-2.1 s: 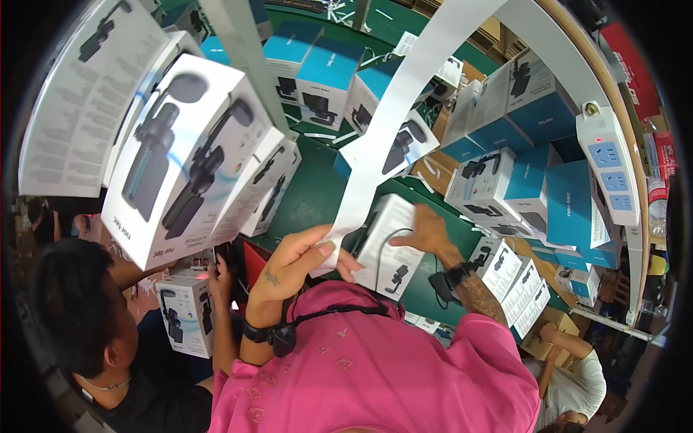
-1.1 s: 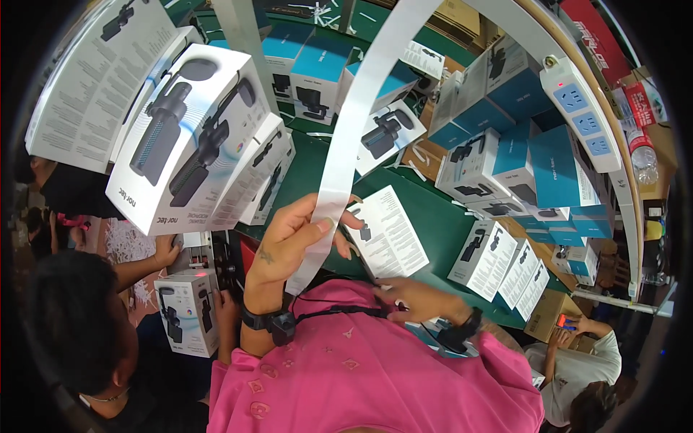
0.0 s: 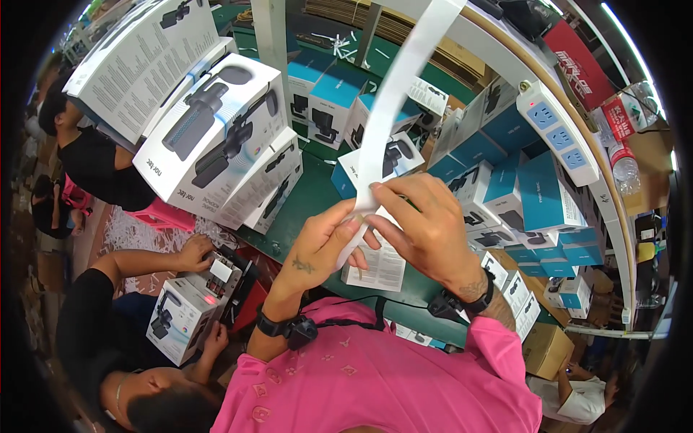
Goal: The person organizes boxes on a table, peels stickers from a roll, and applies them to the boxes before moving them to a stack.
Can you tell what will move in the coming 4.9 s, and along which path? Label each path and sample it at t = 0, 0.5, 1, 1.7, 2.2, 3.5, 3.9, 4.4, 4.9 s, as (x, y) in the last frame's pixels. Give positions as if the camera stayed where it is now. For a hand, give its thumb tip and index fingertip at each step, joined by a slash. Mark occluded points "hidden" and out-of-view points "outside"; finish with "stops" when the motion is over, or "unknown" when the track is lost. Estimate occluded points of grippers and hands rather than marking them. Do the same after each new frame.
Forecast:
long white sticker backing strip: (384, 114) (397, 90) (356, 126) (345, 101) (346, 99) (360, 96) (417, 107) (417, 101) (348, 108)
white and teal microphone box: (377, 258) (377, 258) (377, 258) (387, 237) (471, 255) stops
white and teal microphone box: (386, 165) (386, 165) (386, 165) (386, 165) (386, 165) (361, 248) (367, 233) stops
left hand: (353, 216)/(371, 206) (365, 216)/(378, 212) (326, 199)/(336, 187) (317, 193)/(324, 193) (308, 183)/(317, 183) (334, 207)/(348, 189) (355, 205)/(366, 187) (361, 218)/(379, 196) (312, 189)/(323, 172)
right hand: (381, 219)/(381, 190) (404, 206)/(386, 187) (399, 209)/(398, 204) (338, 254)/(359, 214) (408, 251)/(417, 211) (371, 231)/(407, 208) (389, 201)/(396, 171) (394, 212)/(393, 190) (399, 198)/(400, 193)

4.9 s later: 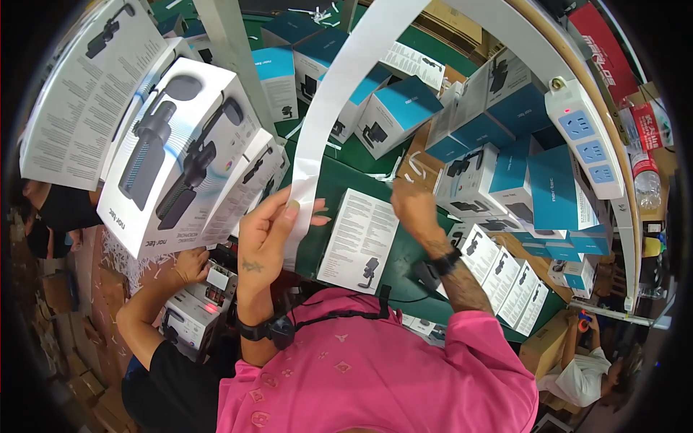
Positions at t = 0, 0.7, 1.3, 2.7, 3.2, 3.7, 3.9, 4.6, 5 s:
long white sticker backing strip: (328, 103) (349, 115) (393, 101) (419, 104) (368, 108) (355, 113) (328, 98) (325, 80) (348, 74)
white and teal microphone box: (358, 240) (355, 239) (384, 219) (382, 237) (382, 237) (378, 218) (386, 221) (465, 254) (465, 254)
white and teal microphone box: (396, 115) (396, 115) (396, 115) (396, 115) (396, 115) (396, 115) (396, 115) (396, 115) (417, 125)
left hand: (295, 207)/(306, 183) (301, 204)/(310, 186) (329, 219)/(341, 201) (378, 257)/(397, 242) (312, 219)/(331, 205) (313, 208)/(327, 196) (306, 205)/(319, 193) (280, 211)/(290, 195) (294, 220)/(307, 204)
right hand: (397, 190)/(397, 185) (356, 229)/(375, 198) (395, 241)/(419, 245) (441, 243)/(420, 219) (408, 187)/(410, 186) (388, 205)/(401, 194) (354, 212)/(391, 186) (413, 185)/(450, 168) (400, 122)/(450, 118)

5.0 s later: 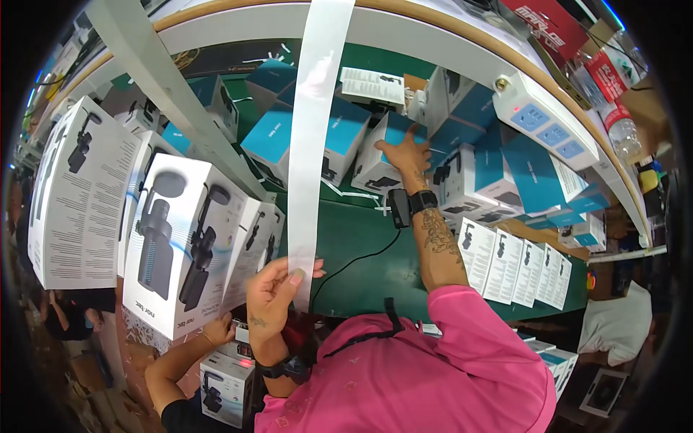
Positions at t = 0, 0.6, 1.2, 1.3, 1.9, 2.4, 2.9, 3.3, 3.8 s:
long white sticker backing strip: (310, 130) (342, 125) (331, 139) (333, 144) (368, 128) (356, 126) (329, 151) (331, 150) (333, 147)
white and teal microphone box: (388, 153) (365, 269) (370, 262) (371, 253) (370, 258) stops
left hand: (299, 276)/(307, 258) (307, 282)/(318, 263) (325, 275)/(334, 256) (328, 277)/(338, 257) (357, 261)/(370, 234) (349, 252)/(364, 225) (306, 249)/(315, 226) (309, 247)/(318, 226) (311, 255)/(319, 230)
right hand: (374, 149)/(420, 130) (377, 240)/(362, 222) (354, 316)/(337, 279) (365, 313)/(339, 279) (387, 250)/(378, 226) (423, 207)/(407, 193) (376, 210)/(377, 209) (372, 226)/(373, 213) (366, 259)/(359, 204)

